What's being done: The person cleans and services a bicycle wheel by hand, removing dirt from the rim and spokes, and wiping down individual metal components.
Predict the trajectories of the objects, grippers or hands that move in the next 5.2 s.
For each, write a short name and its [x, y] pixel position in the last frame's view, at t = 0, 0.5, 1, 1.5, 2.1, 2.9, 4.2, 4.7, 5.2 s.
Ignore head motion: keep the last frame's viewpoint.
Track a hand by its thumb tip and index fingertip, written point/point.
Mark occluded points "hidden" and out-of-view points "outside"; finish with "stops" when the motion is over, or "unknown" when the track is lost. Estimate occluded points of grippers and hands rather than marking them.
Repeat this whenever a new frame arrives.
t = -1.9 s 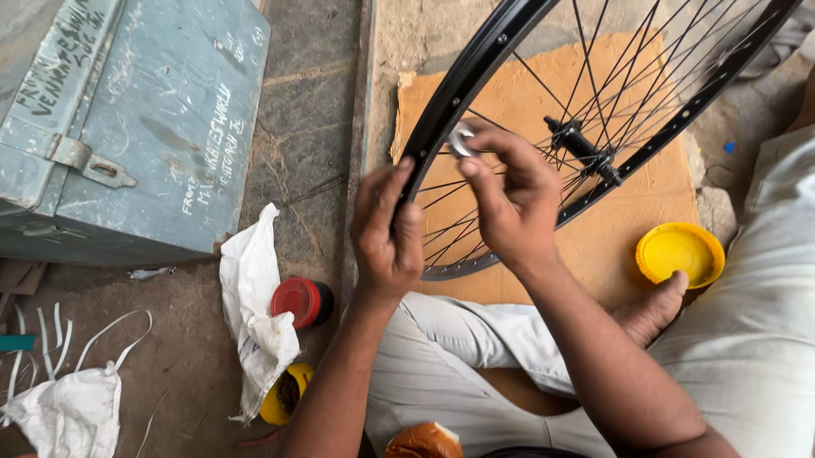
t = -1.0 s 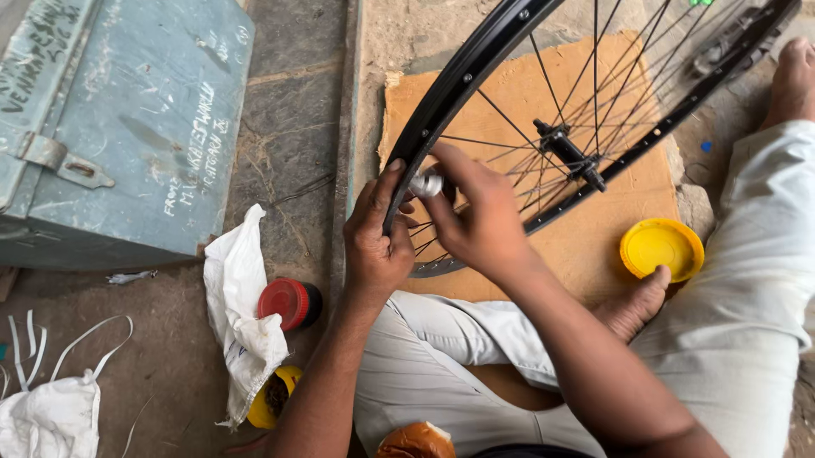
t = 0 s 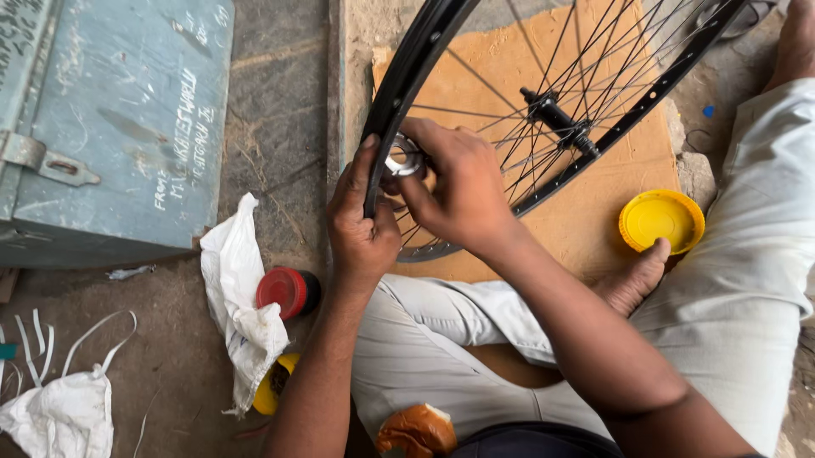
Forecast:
black spoked bicycle wheel: [559, 122] [557, 122] [549, 121] [550, 128] [540, 143] [558, 134] [566, 114] [545, 115] [552, 117]
round silver spoke wrench: [404, 156] [406, 158] [403, 158] [421, 141] [386, 170] [385, 164] [390, 168] [389, 174] [397, 175]
left hand: [376, 195]/[372, 139] [374, 195]/[368, 138] [373, 194]/[367, 135] [400, 200]/[371, 154] [363, 203]/[359, 154] [362, 195]/[357, 149] [368, 186]/[370, 172] [362, 185]/[363, 175] [369, 184]/[374, 172]
right hand: [403, 185]/[408, 131] [405, 169]/[410, 130] [403, 173]/[408, 123] [413, 165]/[430, 145] [394, 175]/[382, 140] [385, 193]/[390, 139] [401, 169]/[399, 156] [388, 201]/[393, 162] [405, 190]/[400, 151]

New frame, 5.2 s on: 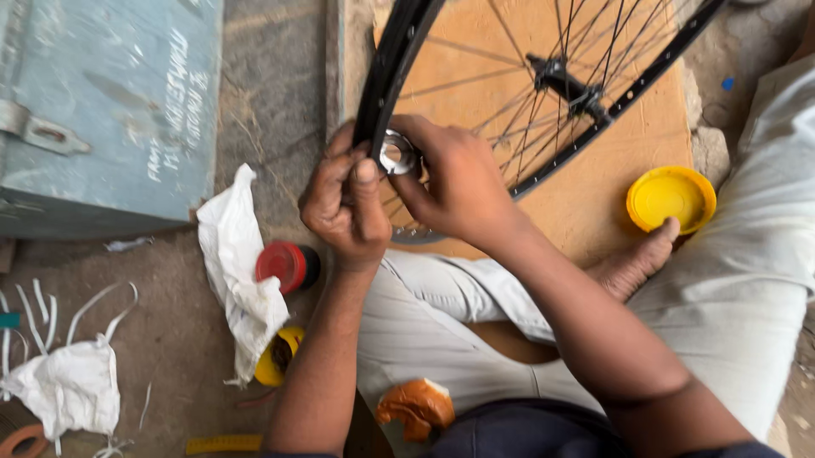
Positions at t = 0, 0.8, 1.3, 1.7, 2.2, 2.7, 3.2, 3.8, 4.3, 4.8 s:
round silver spoke wrench: [396, 153] [409, 143] [414, 148] [417, 133] [447, 131] [406, 132] [394, 129] [393, 125] [408, 126] [454, 112]
left hand: [366, 162]/[371, 148] [375, 155]/[377, 141] [378, 151]/[380, 136] [390, 151]/[387, 129] [397, 184]/[394, 131] [371, 177]/[365, 121] [364, 170]/[357, 116] [367, 174]/[358, 112] [372, 171]/[368, 110] [386, 167]/[367, 123]
right hand: [404, 169]/[400, 126] [410, 147]/[416, 112] [406, 171]/[415, 124] [407, 168]/[421, 142] [456, 148]/[462, 107] [400, 139]/[401, 107] [401, 156]/[398, 130] [389, 156]/[391, 108] [409, 136]/[403, 77] [440, 134]/[456, 112]

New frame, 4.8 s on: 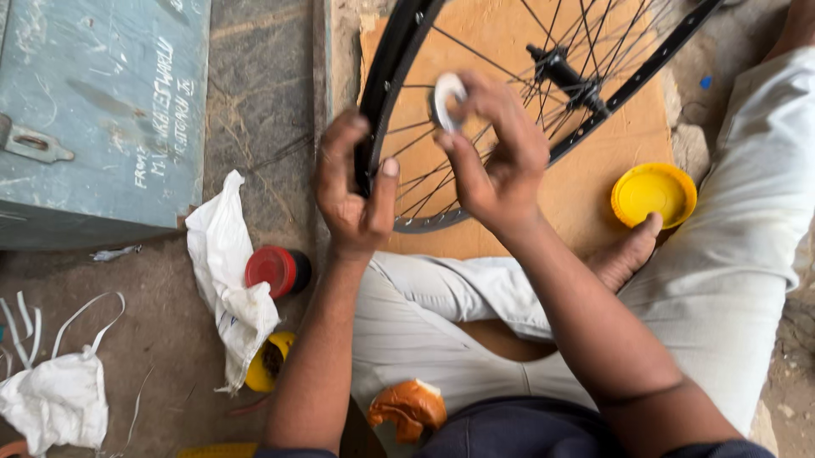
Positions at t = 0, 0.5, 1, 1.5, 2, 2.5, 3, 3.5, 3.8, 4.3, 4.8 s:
black spoked bicycle wheel: [567, 78] [576, 90] [581, 84] [577, 75] [560, 69] [585, 77] [580, 85] [564, 86] [554, 78] [558, 83] [554, 87]
round silver spoke wrench: [448, 102] [413, 134] [404, 127] [410, 130] [399, 125] [451, 100] [402, 127] [382, 120] [376, 115] [381, 126] [380, 121]
left hand: [382, 160]/[361, 114] [368, 160]/[375, 131] [372, 159]/[382, 126] [369, 157]/[378, 126] [364, 153]/[373, 122] [409, 164]/[384, 119] [373, 161]/[365, 111] [358, 158]/[355, 111] [354, 156]/[350, 109] [355, 156]/[353, 110] [351, 147]/[349, 102]
right hand: [434, 125]/[450, 102] [403, 138]/[409, 102] [410, 146]/[409, 98] [410, 134]/[402, 87] [399, 155]/[407, 121] [440, 130]/[450, 90] [402, 141]/[404, 90] [384, 153]/[389, 105] [384, 152]/[382, 103] [393, 138]/[387, 95] [374, 144]/[378, 86]

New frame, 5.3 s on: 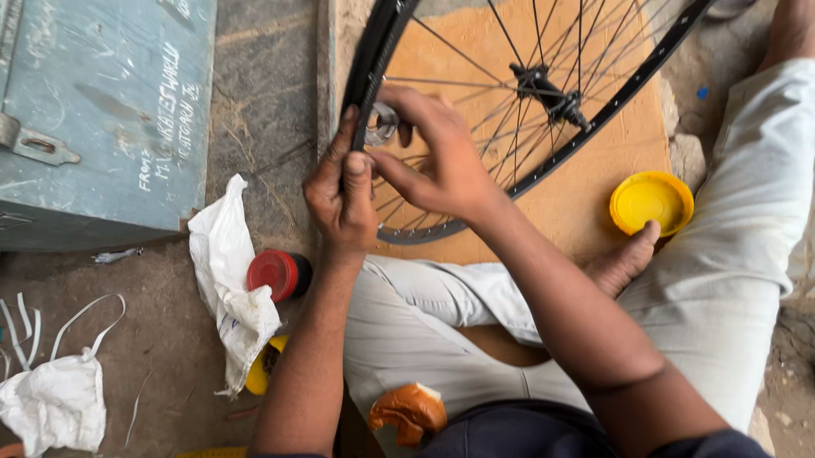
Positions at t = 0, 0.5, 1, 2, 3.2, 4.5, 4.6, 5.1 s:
round silver spoke wrench: [381, 123] [418, 152] [390, 159] [407, 155] [453, 127] [415, 125] [402, 121] [399, 127]
left hand: [357, 156]/[354, 112] [354, 141]/[368, 116] [359, 142]/[367, 114] [371, 142]/[380, 121] [427, 166]/[420, 127] [379, 150]/[382, 116] [373, 147]/[377, 112] [366, 155]/[369, 118]
right hand: [382, 151]/[380, 102] [409, 171]/[416, 150] [397, 179]/[392, 138] [397, 180]/[404, 125] [466, 136]/[456, 117] [414, 134]/[411, 103] [400, 147]/[401, 104] [393, 137]/[395, 100]

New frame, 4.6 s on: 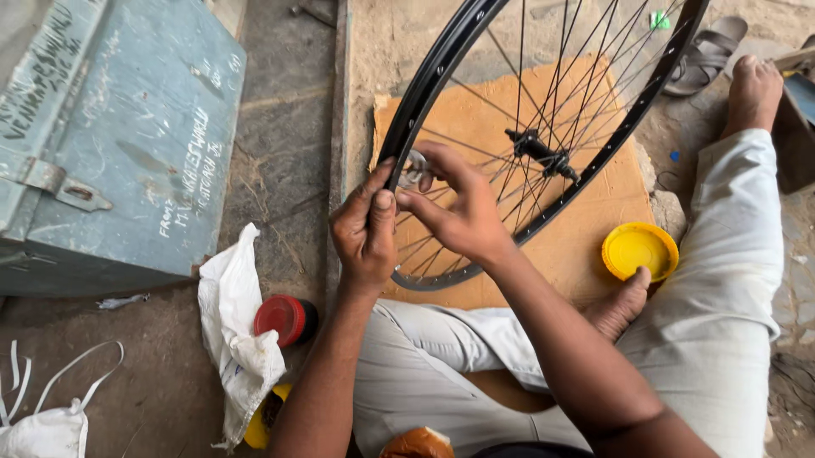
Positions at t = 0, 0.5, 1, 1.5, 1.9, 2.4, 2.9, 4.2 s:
black spoked bicycle wheel: [541, 154] [545, 149] [547, 151] [562, 164] [569, 160] [553, 158] [556, 158] [540, 165]
round silver spoke wrench: [413, 170] [409, 175] [409, 172] [452, 171] [457, 176] [436, 182] [439, 187] [429, 168]
left hand: [388, 192]/[392, 163] [382, 199]/[384, 168] [382, 198]/[386, 167] [419, 206]/[413, 173] [422, 216]/[425, 169] [410, 214]/[412, 166] [411, 213]/[412, 168] [397, 211]/[402, 157]
right hand: [410, 193]/[412, 156] [404, 184]/[406, 153] [411, 195]/[411, 170] [444, 187]/[449, 168] [462, 181]/[460, 166] [441, 208]/[441, 176] [437, 188]/[434, 163] [422, 194]/[430, 162]

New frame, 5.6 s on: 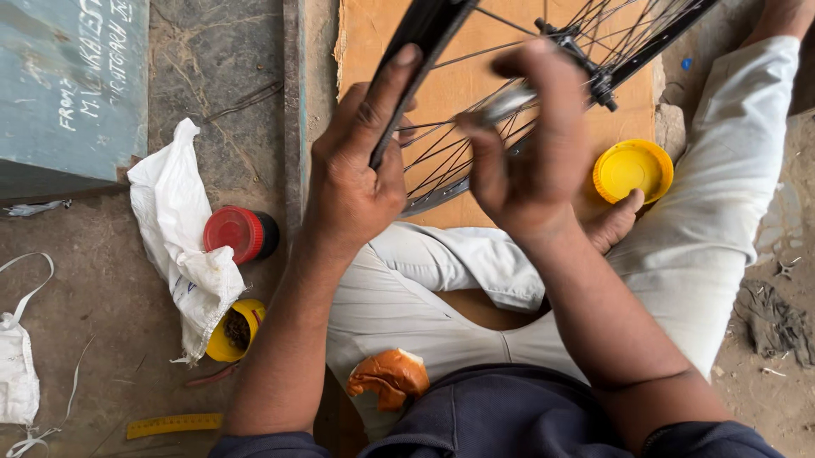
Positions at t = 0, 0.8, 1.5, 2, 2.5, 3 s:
black spoked bicycle wheel: [579, 64] [583, 51] [598, 40] [583, 45] [580, 41] [594, 37]
round silver spoke wrench: [506, 103] [391, 68] [398, 71] [394, 58] [387, 51] [443, 81]
left hand: [390, 120]/[399, 48] [353, 112]/[355, 31] [351, 114]/[354, 36] [346, 112]/[349, 24] [352, 114]/[359, 18] [376, 110]/[375, 90]
right hand: [468, 85]/[544, 21] [384, 91]/[389, 33] [392, 72]/[395, 30] [377, 84]/[390, 7] [381, 89]/[382, 17] [440, 107]/[451, 71]

